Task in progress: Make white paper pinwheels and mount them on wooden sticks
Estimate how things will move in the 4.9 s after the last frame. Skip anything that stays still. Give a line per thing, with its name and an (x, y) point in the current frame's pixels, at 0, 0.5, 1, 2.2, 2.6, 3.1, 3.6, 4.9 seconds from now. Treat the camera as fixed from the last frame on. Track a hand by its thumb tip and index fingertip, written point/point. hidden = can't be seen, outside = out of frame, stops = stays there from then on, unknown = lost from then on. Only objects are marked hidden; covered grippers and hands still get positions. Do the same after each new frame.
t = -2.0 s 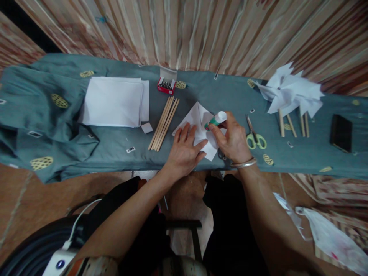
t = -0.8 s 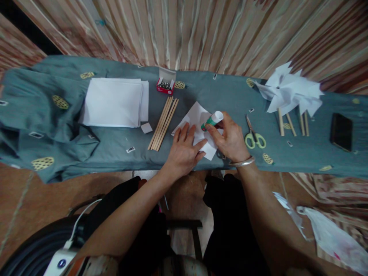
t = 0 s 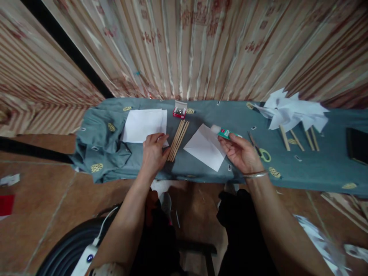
green and white glue stick: (225, 133) (224, 141) (228, 150) (230, 158) (222, 159) (191, 153) (162, 152) (163, 150)
white glue stick cap: (164, 143) (175, 138) (201, 141) (211, 150) (207, 144) (181, 136) (166, 139) (167, 139)
left hand: (169, 147)/(170, 136) (179, 140)/(176, 135) (206, 148)/(199, 137) (216, 153)/(210, 144) (216, 153)/(211, 141) (192, 148)/(185, 141) (166, 144)/(162, 144) (207, 158)/(208, 158)
right hand: (228, 135)/(229, 135) (229, 141)/(226, 139) (231, 147)/(225, 143) (227, 162)/(225, 153) (223, 156)/(219, 151) (221, 147)/(214, 146) (234, 147)/(229, 145) (214, 157)/(213, 155)

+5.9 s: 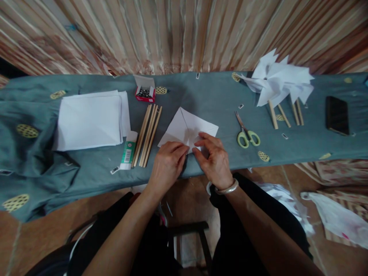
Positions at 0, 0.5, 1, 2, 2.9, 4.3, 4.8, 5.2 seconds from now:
white pinwheel paper with diagonal cuts: (189, 137) (189, 138) (189, 139) (187, 140) (192, 146) (191, 157) (185, 155) (185, 155)
left hand: (186, 152)/(190, 150) (186, 152)/(191, 150) (187, 152)/(190, 151) (186, 152)/(190, 152) (187, 155)/(191, 152) (191, 163)/(193, 161) (193, 169)/(197, 163) (192, 168)/(196, 163)
right hand: (196, 149)/(193, 146) (196, 150)/(192, 147) (195, 151)/(192, 149) (197, 152)/(186, 140) (207, 129)/(206, 117) (205, 154)/(202, 150) (197, 151)/(195, 151) (196, 150)/(194, 149)

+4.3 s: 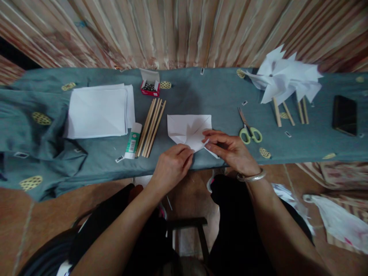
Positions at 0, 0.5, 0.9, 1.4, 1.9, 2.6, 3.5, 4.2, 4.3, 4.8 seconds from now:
left hand: (192, 155)/(193, 153) (193, 161)/(198, 156) (193, 160)/(197, 156) (193, 160)/(197, 156) (193, 159)/(196, 157) (193, 160)/(198, 157) (192, 159)/(195, 159) (192, 159)/(195, 161) (192, 160)/(193, 163) (193, 159)/(195, 157)
right hand: (206, 146)/(203, 143) (198, 145)/(196, 145) (197, 144)/(195, 143) (197, 143)/(195, 143) (195, 143)/(193, 143) (195, 142)/(191, 141) (195, 141)/(190, 141) (194, 149)/(187, 141) (192, 150)/(187, 141) (207, 133)/(197, 122)

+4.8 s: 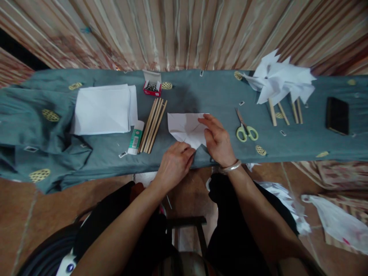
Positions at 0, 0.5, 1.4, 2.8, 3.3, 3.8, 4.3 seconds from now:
left hand: (192, 156)/(194, 154) (182, 151)/(188, 148) (201, 160)/(201, 154) (194, 158)/(197, 155) stops
right hand: (205, 131)/(196, 121) (211, 118)/(208, 113) (218, 145)/(216, 146) (196, 143)/(195, 144) (195, 142)/(197, 144) (197, 143)/(197, 142) (197, 143)/(192, 140)

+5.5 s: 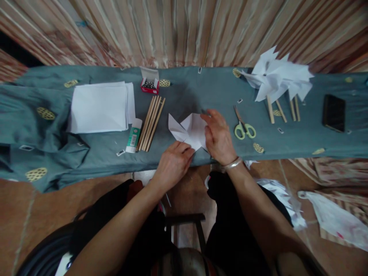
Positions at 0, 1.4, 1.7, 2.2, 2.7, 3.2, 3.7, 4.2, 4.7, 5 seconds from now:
left hand: (191, 156)/(194, 154) (199, 159)/(199, 157) (197, 156)/(197, 155) stops
right hand: (206, 129)/(198, 116) (215, 145)/(215, 138) (221, 140)/(217, 135) (204, 145)/(203, 144) (197, 143)/(196, 144) (195, 144)/(197, 141) (195, 144)/(196, 141) (195, 144)/(193, 140) (195, 144)/(191, 140) (195, 144)/(190, 139)

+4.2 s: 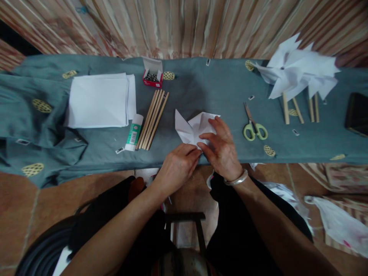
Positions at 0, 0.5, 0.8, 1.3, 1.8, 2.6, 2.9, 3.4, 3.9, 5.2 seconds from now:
left hand: (197, 157)/(201, 153) (197, 157)/(201, 155) (198, 156)/(201, 155) (197, 157)/(199, 157) (183, 146)/(187, 143) (178, 135)/(182, 132) (184, 128)/(189, 125) (180, 122)/(186, 119) (186, 123)/(190, 121) (181, 128)/(184, 124)
right hand: (200, 143)/(197, 139) (199, 144)/(195, 139) (199, 144)/(194, 138) (201, 148)/(191, 138) (204, 147)/(192, 138) (201, 147)/(190, 139) (203, 147)/(193, 138) (202, 148)/(192, 139) (206, 146)/(192, 135) (218, 131)/(215, 117)

